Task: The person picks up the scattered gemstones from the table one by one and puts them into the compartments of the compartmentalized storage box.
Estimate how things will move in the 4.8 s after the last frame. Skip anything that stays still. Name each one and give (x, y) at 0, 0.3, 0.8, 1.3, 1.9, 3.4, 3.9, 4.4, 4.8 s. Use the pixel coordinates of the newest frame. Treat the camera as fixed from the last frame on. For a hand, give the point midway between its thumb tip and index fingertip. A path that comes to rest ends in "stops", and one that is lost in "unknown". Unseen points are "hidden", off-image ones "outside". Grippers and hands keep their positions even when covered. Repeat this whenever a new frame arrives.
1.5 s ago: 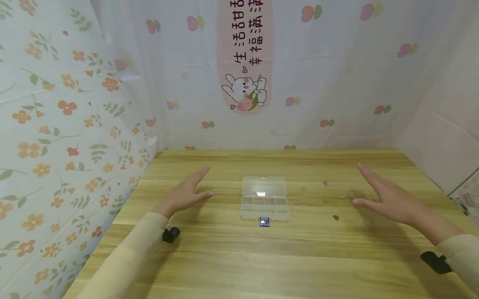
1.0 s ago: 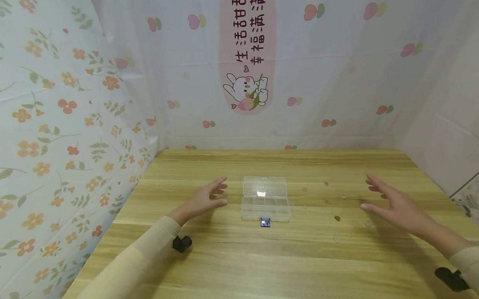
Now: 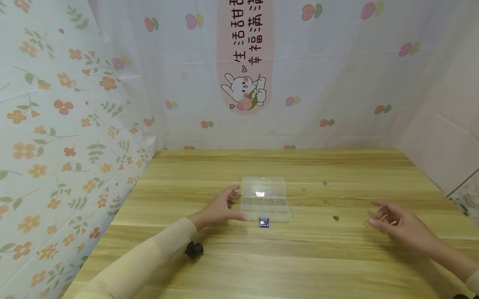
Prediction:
clear pale gemstone: (365, 223) (365, 223) (365, 223) (365, 223) (365, 223) (366, 222) (366, 222) (365, 219) (358, 215)
left hand: (246, 201) (248, 202) (251, 205) (251, 207) stops
right hand: (376, 211) (373, 215) (370, 219) (369, 221) (368, 222) (368, 223) (368, 225) (367, 221) (360, 216)

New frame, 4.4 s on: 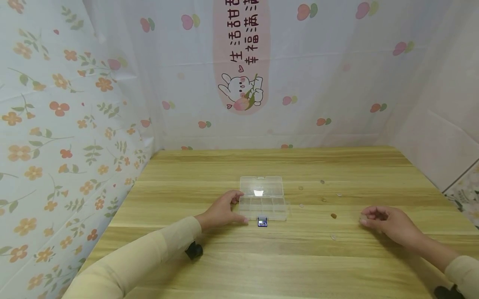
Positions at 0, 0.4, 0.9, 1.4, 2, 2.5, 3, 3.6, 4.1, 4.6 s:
clear pale gemstone: (362, 217) (355, 213) (347, 210) (336, 208) (316, 200) (295, 195) (276, 196) (260, 194) (251, 194) (247, 196)
right hand: (364, 218) (357, 214) (350, 211) (339, 209) (318, 202) (298, 198) (278, 198) (262, 196) (253, 197) (249, 198)

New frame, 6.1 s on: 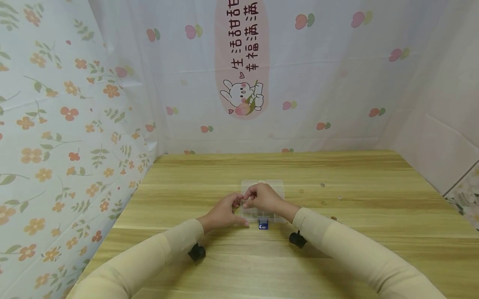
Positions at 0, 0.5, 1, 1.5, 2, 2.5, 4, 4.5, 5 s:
right hand: (246, 205) (254, 199) (270, 193) (289, 194) (309, 193) (328, 192) (340, 198) stops

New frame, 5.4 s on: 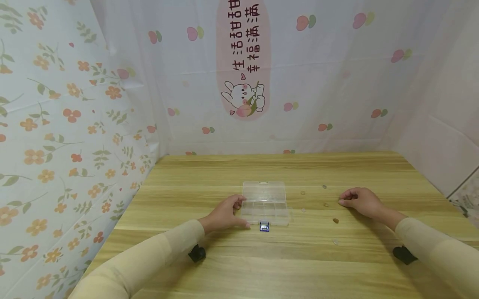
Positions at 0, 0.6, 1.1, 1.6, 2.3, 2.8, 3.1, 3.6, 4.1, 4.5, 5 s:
small whitish translucent gemstone: (341, 199) (333, 197) (323, 193) (311, 194) (291, 193) (278, 194) (270, 196) (259, 196) (257, 200) stops
right hand: (342, 202) (336, 198) (325, 194) (314, 196) (294, 194) (281, 197) (273, 199) (262, 198) (259, 202) stops

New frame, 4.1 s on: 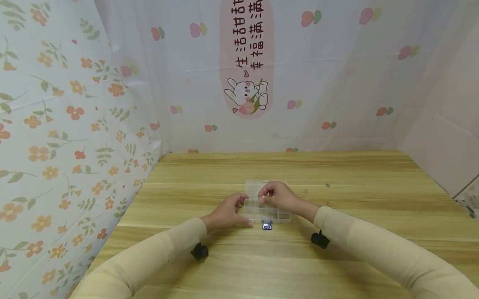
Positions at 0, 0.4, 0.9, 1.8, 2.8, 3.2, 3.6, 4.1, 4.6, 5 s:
right hand: (262, 201) (261, 202) (261, 203) (263, 202) (281, 197) (295, 197) (310, 197) (329, 201) (340, 209) (343, 213)

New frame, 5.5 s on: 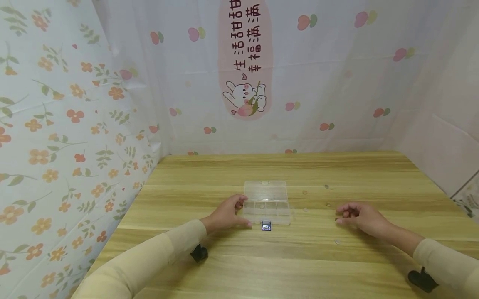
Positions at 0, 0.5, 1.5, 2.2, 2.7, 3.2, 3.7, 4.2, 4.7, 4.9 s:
amber brown gemstone: (337, 219) (337, 219) (338, 219) (327, 208) (312, 201) (295, 198) (282, 197) (273, 199) stops
right hand: (340, 218) (339, 221) (338, 222) (329, 208) (314, 203) (297, 201) (283, 200) (275, 201) (272, 204) (272, 204)

